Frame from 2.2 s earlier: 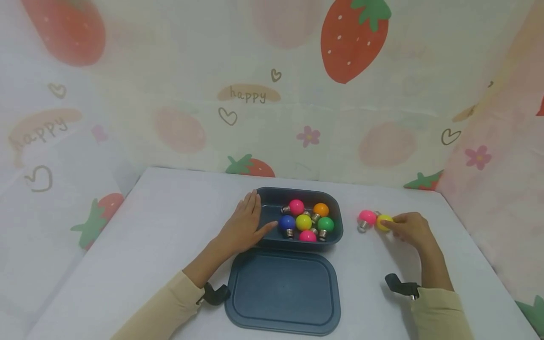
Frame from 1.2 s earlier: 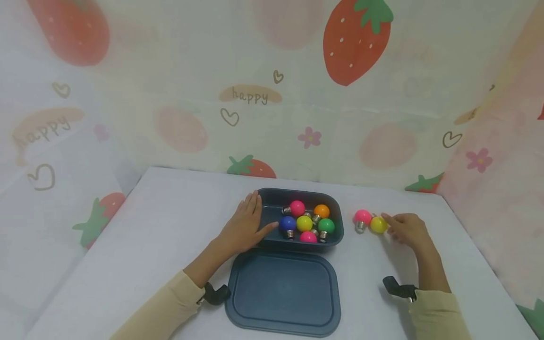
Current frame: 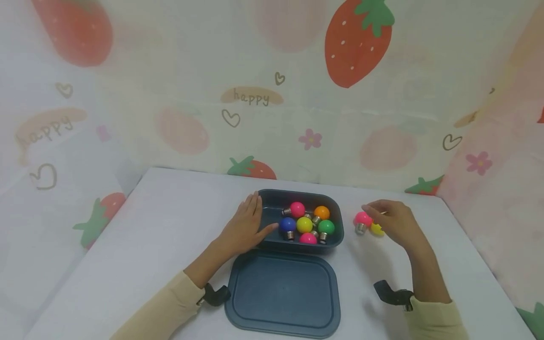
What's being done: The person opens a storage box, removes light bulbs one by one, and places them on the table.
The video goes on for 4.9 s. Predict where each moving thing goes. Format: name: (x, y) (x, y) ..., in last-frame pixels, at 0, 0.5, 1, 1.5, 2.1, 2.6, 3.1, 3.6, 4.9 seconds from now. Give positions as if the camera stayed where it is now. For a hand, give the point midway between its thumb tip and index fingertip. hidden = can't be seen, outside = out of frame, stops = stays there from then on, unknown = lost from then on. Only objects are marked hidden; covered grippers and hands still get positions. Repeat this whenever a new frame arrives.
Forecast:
blue light bulb: (288, 227) (288, 227) (288, 227) (288, 227) (288, 227) (287, 226) (287, 226) (289, 222) (328, 212)
right hand: (355, 205) (336, 209) (313, 216) (296, 216) (281, 216) (279, 219) (278, 220) (281, 217) (319, 207)

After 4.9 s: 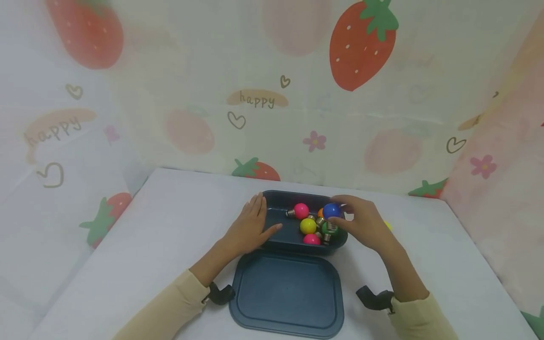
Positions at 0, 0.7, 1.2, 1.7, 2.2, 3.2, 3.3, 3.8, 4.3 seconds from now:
blue light bulb: (332, 213) (356, 214) (371, 211) (387, 211) (394, 214) (400, 224) (399, 224) (397, 227) (394, 226)
right hand: (323, 208) (347, 208) (361, 205) (375, 205) (383, 207) (388, 215) (388, 216) (385, 218) (382, 218)

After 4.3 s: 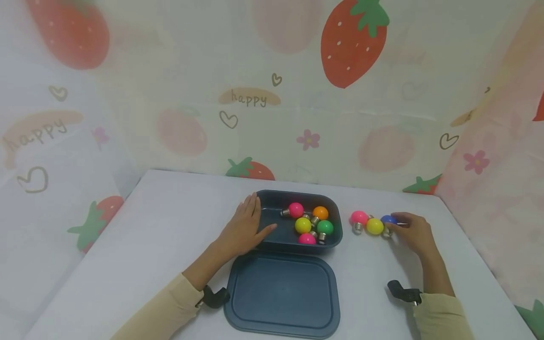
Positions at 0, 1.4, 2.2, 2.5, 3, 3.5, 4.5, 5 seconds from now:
right hand: (377, 216) (382, 203) (363, 200) (355, 203) (347, 204) (332, 208) (298, 207) (290, 204)

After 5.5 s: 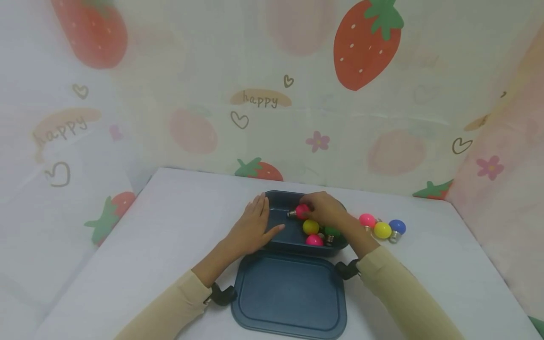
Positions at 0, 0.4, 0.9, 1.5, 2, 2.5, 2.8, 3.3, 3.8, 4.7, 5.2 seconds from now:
pink light bulb: (302, 212) (300, 214) (303, 210) (311, 208) (325, 211) (344, 211) (358, 208) (378, 208) (398, 211) (423, 225) (417, 233)
right hand: (295, 208) (293, 210) (293, 208) (303, 206) (316, 208) (334, 208) (349, 205) (368, 204) (386, 206) (410, 217) (407, 226)

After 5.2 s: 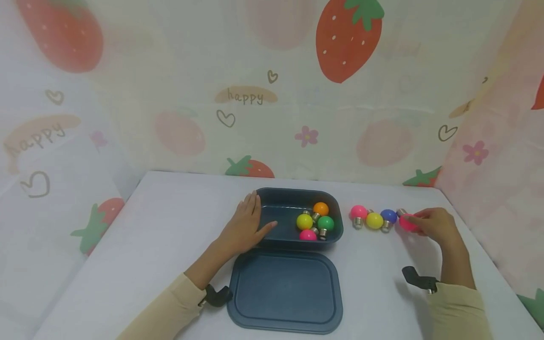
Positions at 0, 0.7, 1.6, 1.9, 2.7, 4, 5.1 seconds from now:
right hand: (398, 216) (392, 218) (400, 212) (405, 208) (379, 197) (323, 204) (295, 216)

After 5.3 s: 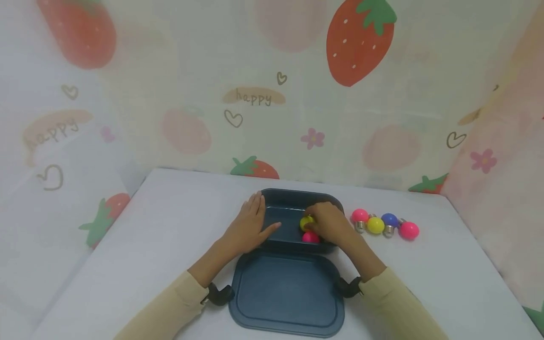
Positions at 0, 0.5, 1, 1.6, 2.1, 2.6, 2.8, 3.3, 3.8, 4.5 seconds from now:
yellow light bulb: (307, 224) (305, 223) (304, 223) (307, 218) (320, 218) (339, 224) (346, 227) (360, 235) (365, 245) (365, 245)
right hand: (298, 218) (297, 218) (295, 219) (298, 214) (312, 215) (331, 220) (338, 223) (351, 232) (355, 241) (355, 241)

